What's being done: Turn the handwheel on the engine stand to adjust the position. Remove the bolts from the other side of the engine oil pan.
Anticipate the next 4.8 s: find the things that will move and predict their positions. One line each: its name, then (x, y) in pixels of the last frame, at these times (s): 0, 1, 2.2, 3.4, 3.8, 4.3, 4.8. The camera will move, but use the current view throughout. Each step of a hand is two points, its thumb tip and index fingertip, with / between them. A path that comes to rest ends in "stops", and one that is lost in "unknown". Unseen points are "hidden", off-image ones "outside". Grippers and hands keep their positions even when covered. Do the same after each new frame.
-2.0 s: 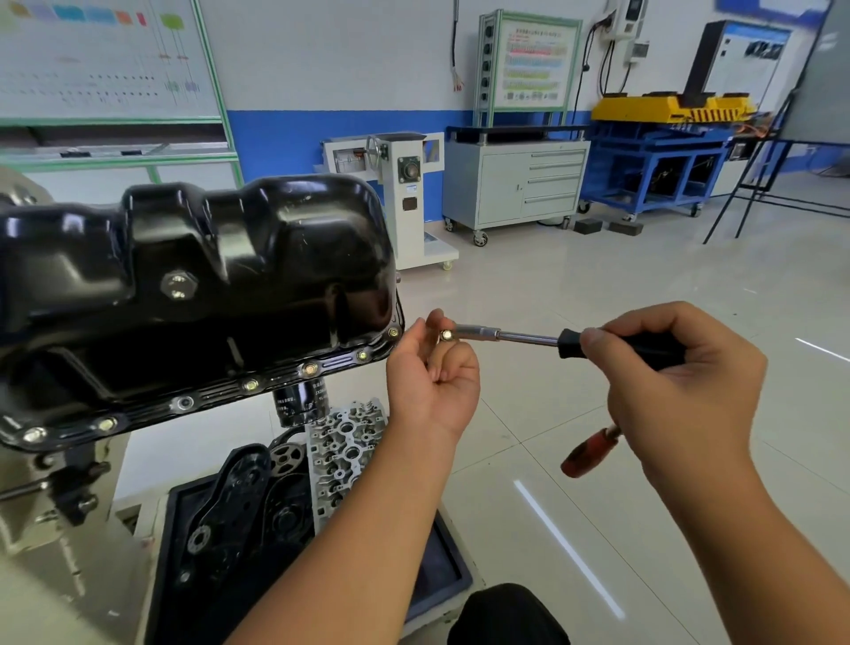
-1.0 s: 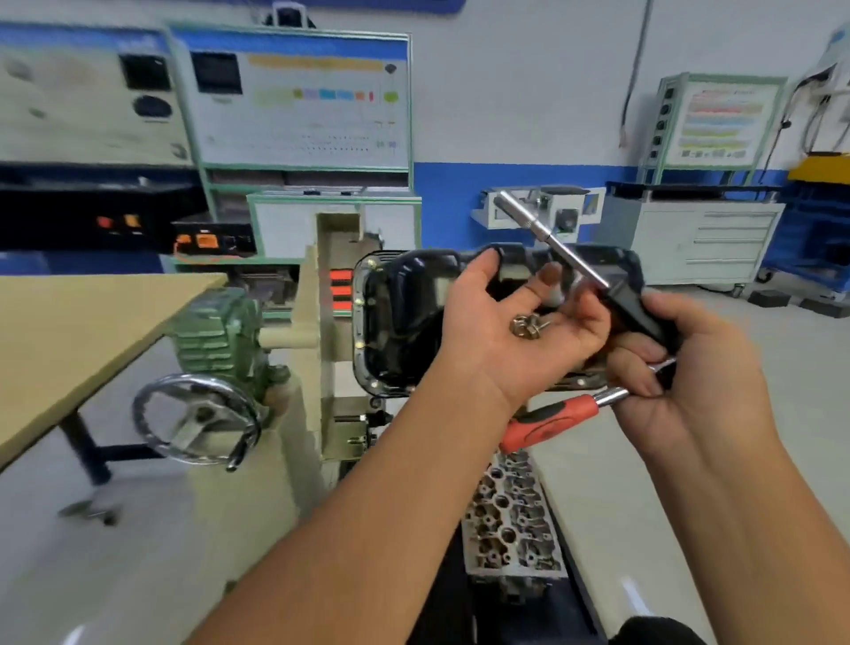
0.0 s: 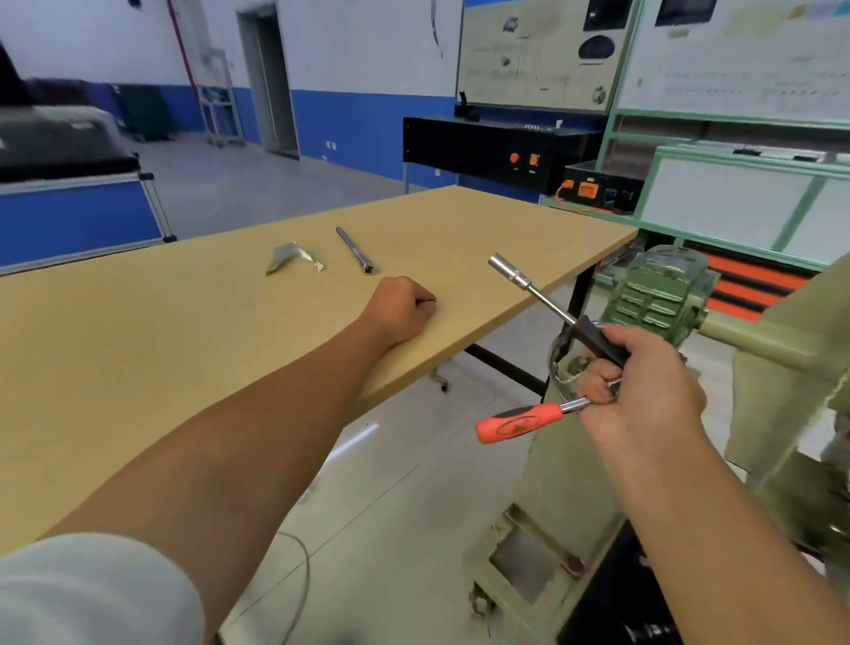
black-handled socket driver: (574, 322) outside outside outside outside outside outside
red-handled ratchet wrench: (563, 408) outside hidden hidden hidden hidden hidden
left hand: (427, 301)/(430, 304) outside outside outside outside outside outside

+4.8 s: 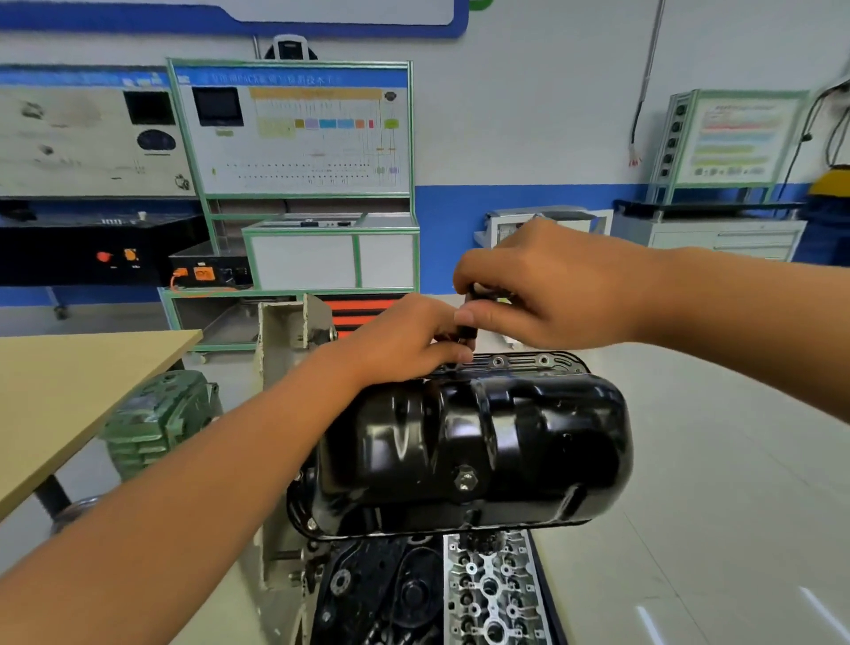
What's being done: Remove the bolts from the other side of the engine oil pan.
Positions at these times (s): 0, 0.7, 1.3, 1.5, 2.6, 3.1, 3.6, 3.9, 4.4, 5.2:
black-handled socket driver: (467, 327) (439, 335) (455, 329) (471, 313) (456, 314) (458, 319) (441, 353) (471, 348) (438, 349) (439, 341)
red-handled ratchet wrench: (498, 297) (446, 302) (502, 317) (524, 299) (511, 263) (515, 267) (520, 272) (558, 284) (546, 303) (469, 264)
left hand: (467, 353)/(466, 347) (453, 356)/(450, 349) (486, 344)/(492, 335) (484, 334)/(494, 311) (464, 334)/(486, 315) (473, 355)/(479, 325) (486, 355)/(492, 353) (484, 366)/(513, 340) (483, 371)/(506, 348) (470, 365)/(475, 347)
right hand: (454, 300)/(471, 293) (401, 305)/(440, 292) (459, 322)/(461, 304) (482, 326)/(489, 288) (529, 255)/(486, 248) unknown

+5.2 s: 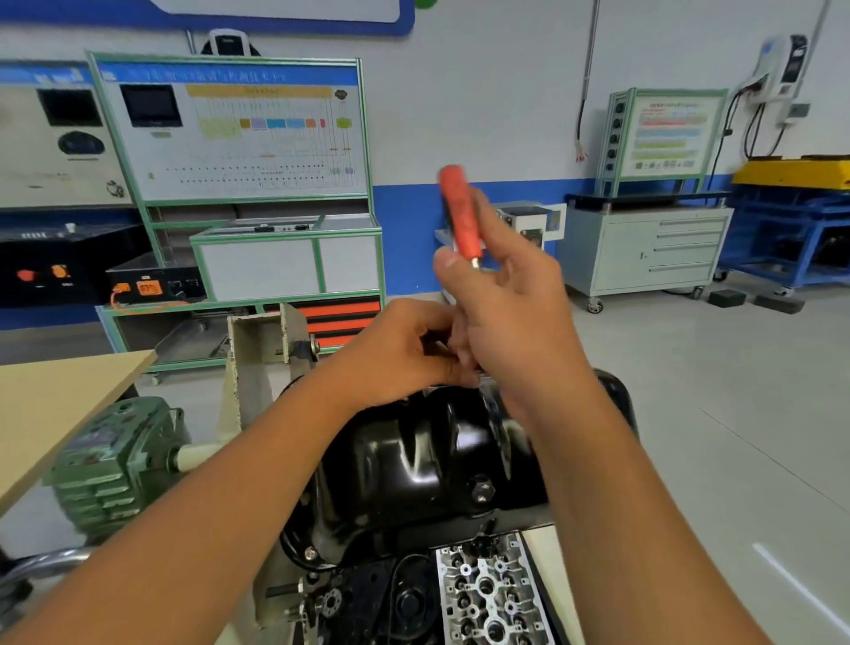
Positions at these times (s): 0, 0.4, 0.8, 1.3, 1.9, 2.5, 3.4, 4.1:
black-handled socket driver: (441, 346) (455, 347) (463, 341) (459, 341) (455, 341) (465, 329) (466, 334) (439, 307)
red-handled ratchet wrench: (475, 263) (493, 257) (476, 257) (409, 277) (500, 244) (416, 311) (583, 356) (524, 356)
left hand: (475, 368)/(479, 349) (479, 371)/(495, 335) (487, 365)/(493, 330) (481, 353)/(496, 314) (471, 347)/(508, 342) (482, 342)/(501, 327) (484, 358)/(489, 331) (458, 319)/(454, 242)
right hand: (441, 256)/(460, 188) (464, 258)/(484, 180) (456, 265)/(462, 191) (419, 303)/(390, 228) (486, 259)/(539, 176) (461, 269)/(459, 288) (491, 310)/(535, 353) (468, 356)/(485, 346)

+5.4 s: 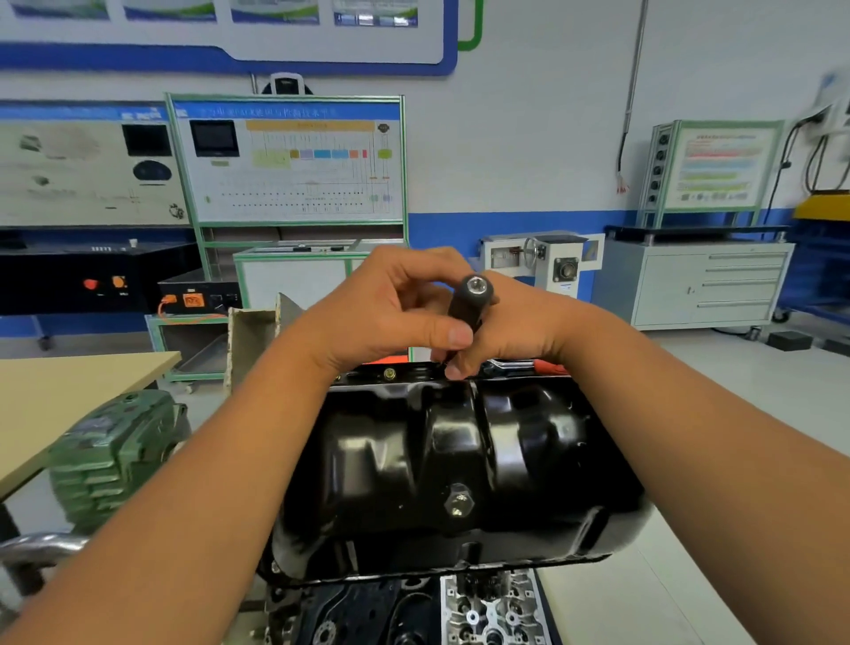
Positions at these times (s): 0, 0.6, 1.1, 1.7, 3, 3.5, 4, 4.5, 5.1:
black-handled socket driver: (465, 314) (439, 359) (418, 334) (410, 318) (435, 318) (411, 317) (413, 313) (433, 315) (419, 325)
left hand: (470, 332)/(481, 303) (456, 362)/(479, 358) (420, 316)/(452, 328) (419, 321)/(415, 271) (459, 351)/(437, 292) (466, 337)/(471, 329) (471, 349)/(467, 332) (476, 344)/(475, 332) (469, 357)/(466, 345)
right hand: (452, 373)/(441, 347) (473, 317)/(460, 314) (481, 316)/(470, 320) (478, 315)/(469, 319) (466, 203)/(472, 238) (450, 316)/(435, 304) (470, 317)/(449, 302) (466, 315)/(453, 316) (495, 332)/(449, 338)

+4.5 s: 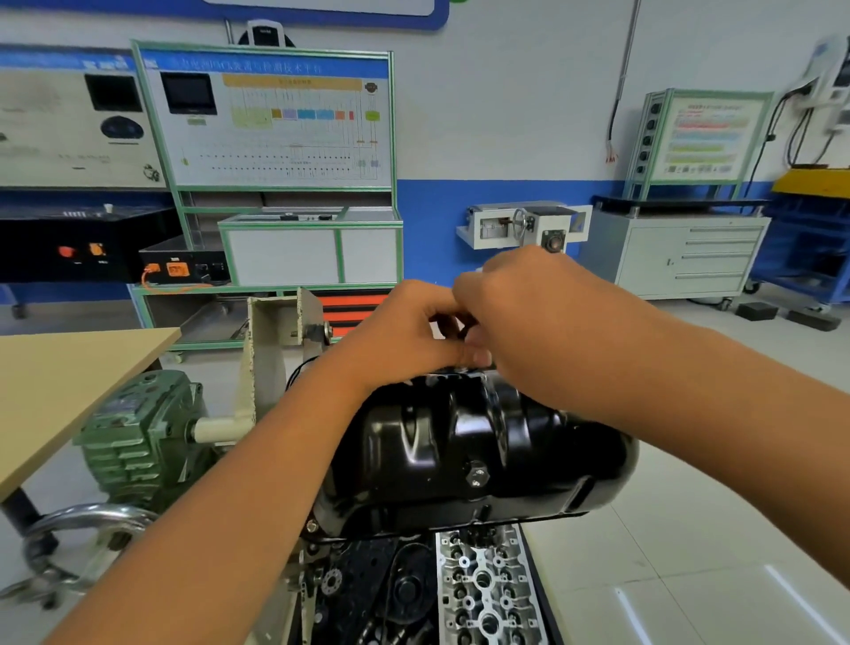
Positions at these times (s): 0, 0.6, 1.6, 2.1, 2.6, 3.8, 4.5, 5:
black-handled socket driver: (458, 324) (445, 331) (436, 326) (440, 331) (443, 334) (473, 354) (486, 344) (487, 345)
left hand: (493, 347)/(497, 342) (484, 355)/(489, 353) (483, 360)/(495, 347) (478, 363)/(502, 357) (480, 362)/(494, 349) (442, 344)/(453, 353) (446, 343)/(447, 361) (447, 356)/(463, 358)
right hand: (486, 324)/(477, 327) (511, 339)/(472, 344) (476, 335)/(469, 337) (484, 373)/(492, 375) (482, 394)/(494, 383) (472, 354)/(483, 357) (490, 308)/(511, 315) (478, 316)/(503, 310)

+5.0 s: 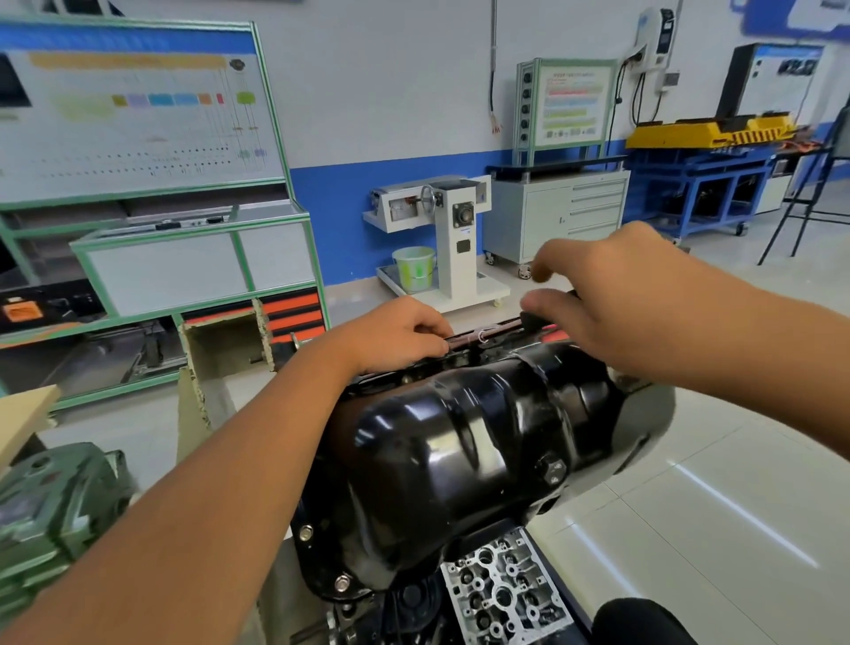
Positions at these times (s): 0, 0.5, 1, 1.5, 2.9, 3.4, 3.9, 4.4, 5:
black-handled socket driver: (526, 322) (521, 332) (509, 337) (527, 326) (528, 316) (547, 316) (598, 284) (579, 283) (474, 342)
left hand: (445, 345)/(461, 343) (443, 348)/(454, 353) (444, 349)/(467, 356) (440, 349)/(465, 334) (445, 349)/(470, 337) (444, 348)/(473, 339) (447, 346)/(464, 345) (406, 258)/(427, 256) (363, 303)/(376, 311)
right hand: (518, 291)/(529, 280) (514, 308)/(514, 302) (559, 321)/(521, 340) (576, 328)/(524, 339) (519, 280)/(533, 277) (532, 301)/(542, 300) (615, 259)/(631, 267) (608, 272)/(623, 274) (486, 323)/(492, 329)

